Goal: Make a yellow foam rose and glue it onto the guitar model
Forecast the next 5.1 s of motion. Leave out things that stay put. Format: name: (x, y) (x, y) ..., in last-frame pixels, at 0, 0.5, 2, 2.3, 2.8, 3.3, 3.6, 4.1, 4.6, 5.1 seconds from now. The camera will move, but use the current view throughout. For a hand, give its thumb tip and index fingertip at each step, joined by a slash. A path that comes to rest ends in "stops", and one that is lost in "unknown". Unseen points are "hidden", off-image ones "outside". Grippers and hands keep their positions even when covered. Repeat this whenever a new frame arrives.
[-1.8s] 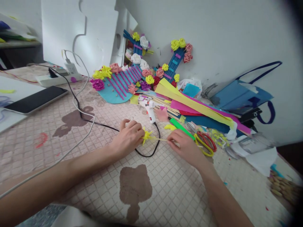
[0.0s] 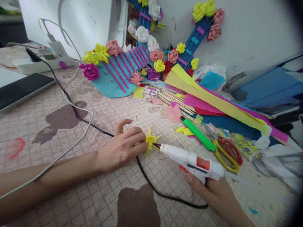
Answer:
yellow paper flower: (151, 140) (151, 141) (151, 141) (151, 141) (151, 140) (152, 140) (152, 139) (151, 138) (150, 135) (139, 126)
white hot glue gun: (193, 163) (186, 163) (185, 161) (186, 161) (190, 160) (187, 161) (185, 164) (185, 162) (186, 161) (173, 127)
left hand: (144, 144)/(145, 148) (144, 143)/(145, 149) (148, 144)/(146, 148) (148, 144)/(146, 147) (149, 145)/(147, 147) (147, 145)/(146, 145) (147, 144)/(146, 144) (147, 142)/(145, 134) (146, 139)/(148, 126) (137, 131)/(136, 116)
right hand: (185, 173)/(187, 178) (181, 173)/(179, 169) (181, 171)/(178, 167) (180, 170)/(177, 168) (184, 170)/(184, 171) (182, 170)/(180, 166) (182, 174)/(179, 172) (182, 171)/(179, 168) (182, 170)/(180, 169) (170, 134)/(169, 130)

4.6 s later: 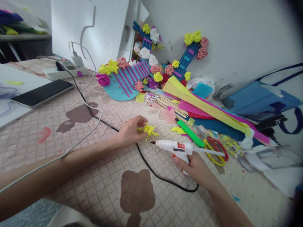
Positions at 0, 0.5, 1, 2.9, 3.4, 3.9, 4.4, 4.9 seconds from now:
yellow paper flower: (149, 130) (140, 122) (143, 125) (145, 128) (146, 127) (146, 130) (145, 132) (145, 133)
white hot glue gun: (176, 148) (167, 123) (153, 106) (155, 108) stops
left hand: (146, 133)/(147, 123) (138, 125)/(138, 114) (141, 130)/(141, 116) (144, 130)/(143, 117) (144, 131)/(143, 117) (141, 134)/(143, 120) (140, 136)/(144, 121) (140, 136)/(144, 122)
right hand: (173, 156)/(173, 159) (165, 129)/(164, 127) (151, 113)/(153, 109) unknown

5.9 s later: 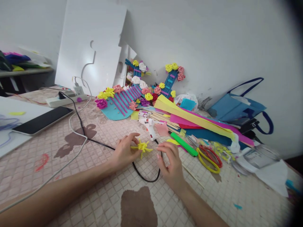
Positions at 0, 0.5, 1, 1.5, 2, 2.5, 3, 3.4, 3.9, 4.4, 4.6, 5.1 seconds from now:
wooden skewer: (186, 169) (186, 169) (186, 169) (186, 169) (186, 169) (186, 169) (186, 169) (186, 169) (186, 169) (176, 157) (178, 154) (164, 157)
left hand: (140, 150)/(140, 136) (139, 150)/(140, 137) (139, 151)/(141, 139) (140, 151)/(141, 138) (139, 151)/(141, 139) (140, 151)/(141, 139) (140, 151)/(141, 140) (141, 153)/(141, 139) (138, 152)/(139, 136) (133, 146)/(135, 143) (134, 149)/(134, 145) (136, 154)/(138, 150)
right hand: (161, 155)/(157, 150) (160, 151)/(154, 147) (159, 154)/(154, 152) (158, 154)/(153, 152) (158, 154)/(153, 151) (153, 159)/(145, 153) (151, 159)/(144, 154) (158, 153)/(152, 150) (174, 143)/(175, 149) (175, 154)/(176, 156) (178, 152)/(178, 154) (162, 157)/(158, 158)

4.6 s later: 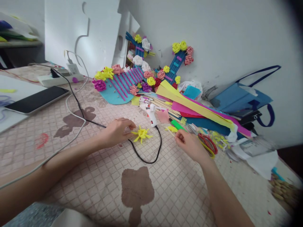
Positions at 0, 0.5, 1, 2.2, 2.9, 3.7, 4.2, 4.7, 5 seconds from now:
wooden skewer: (177, 140) (164, 141) (160, 146) (156, 146) (158, 148) (158, 146) (159, 147) hidden hidden
left hand: (133, 133)/(134, 130) (136, 138)/(138, 135) (129, 141)/(141, 140) (140, 142)/(140, 146) (140, 141)/(139, 143) (138, 142)/(140, 142) (142, 140)/(142, 142) stops
right hand: (177, 138)/(177, 140) (161, 141)/(158, 143) (152, 146)/(149, 147) (147, 147)/(145, 147) (141, 146)/(143, 145) (145, 144)/(144, 145) (146, 143)/(145, 145) (148, 142)/(146, 144) (150, 141)/(147, 144)

